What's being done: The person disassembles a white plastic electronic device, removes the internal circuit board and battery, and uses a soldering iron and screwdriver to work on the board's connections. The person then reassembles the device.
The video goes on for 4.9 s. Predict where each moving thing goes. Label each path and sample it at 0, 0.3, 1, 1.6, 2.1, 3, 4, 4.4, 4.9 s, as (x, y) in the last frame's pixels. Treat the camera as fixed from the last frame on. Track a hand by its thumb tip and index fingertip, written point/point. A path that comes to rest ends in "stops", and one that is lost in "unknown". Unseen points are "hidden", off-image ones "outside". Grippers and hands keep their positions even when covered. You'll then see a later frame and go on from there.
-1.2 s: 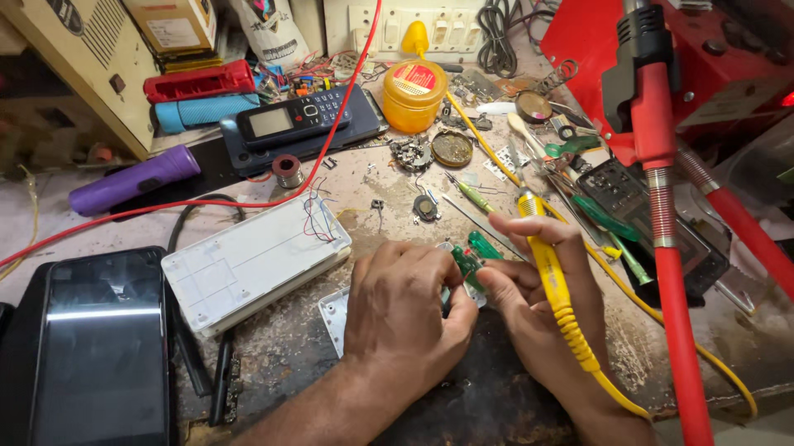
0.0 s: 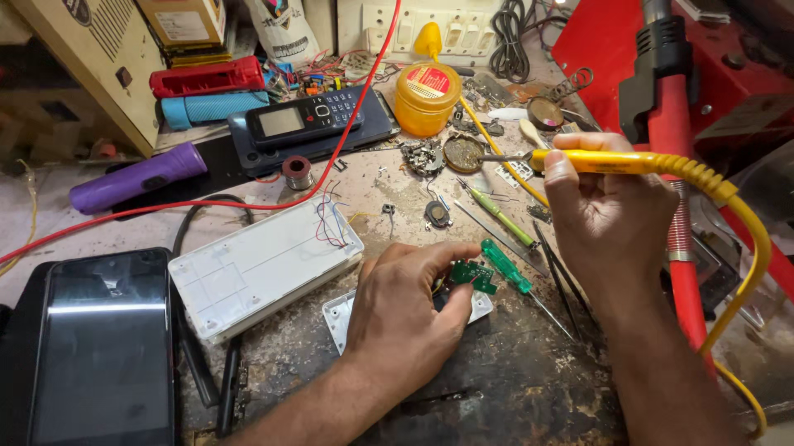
yellow soldering iron: (577, 161) (579, 160) (661, 372) (659, 375) (649, 369) (711, 365) (567, 231) stops
small green circuit board: (471, 275) (474, 275) (472, 273) (472, 272) (469, 274) (474, 252) stops
left hand: (464, 289)/(474, 256) (460, 290)/(472, 253) (469, 293)/(470, 250) (468, 295)/(473, 252) (465, 299)/(473, 253) (465, 277)/(466, 232) (457, 269)/(457, 232) (456, 271)/(457, 231) (450, 267)/(454, 223)
right hand: (562, 164)/(567, 154) (573, 165)/(577, 157) (688, 387)/(685, 359) (710, 379)/(677, 360) (680, 376)/(679, 376) (725, 370)/(721, 354) (496, 279)/(546, 232) stops

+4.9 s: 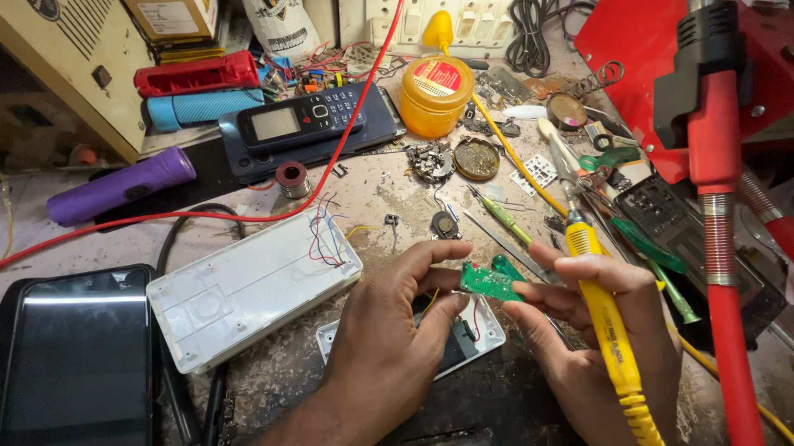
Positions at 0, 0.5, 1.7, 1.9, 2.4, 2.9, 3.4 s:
yellow soldering iron: (588, 265) (569, 288) (561, 275) (562, 274) (569, 269) (689, 308) (697, 359)
small green circuit board: (490, 282) (480, 297) (480, 302) (480, 302) (480, 303) (472, 304) (466, 303)
left hand: (458, 299)/(463, 248) (454, 286)/(454, 269) (469, 310)/(457, 246) (475, 315)/(457, 248) (492, 343)/(460, 241) (504, 351)/(469, 255) (504, 355)/(461, 251)
right hand: (513, 313)/(571, 266) (491, 342)/(553, 294) (505, 319)/(546, 273) (507, 321)/(545, 278) (519, 320)/(560, 278) (669, 327)/(697, 272) (772, 395)/(719, 366)

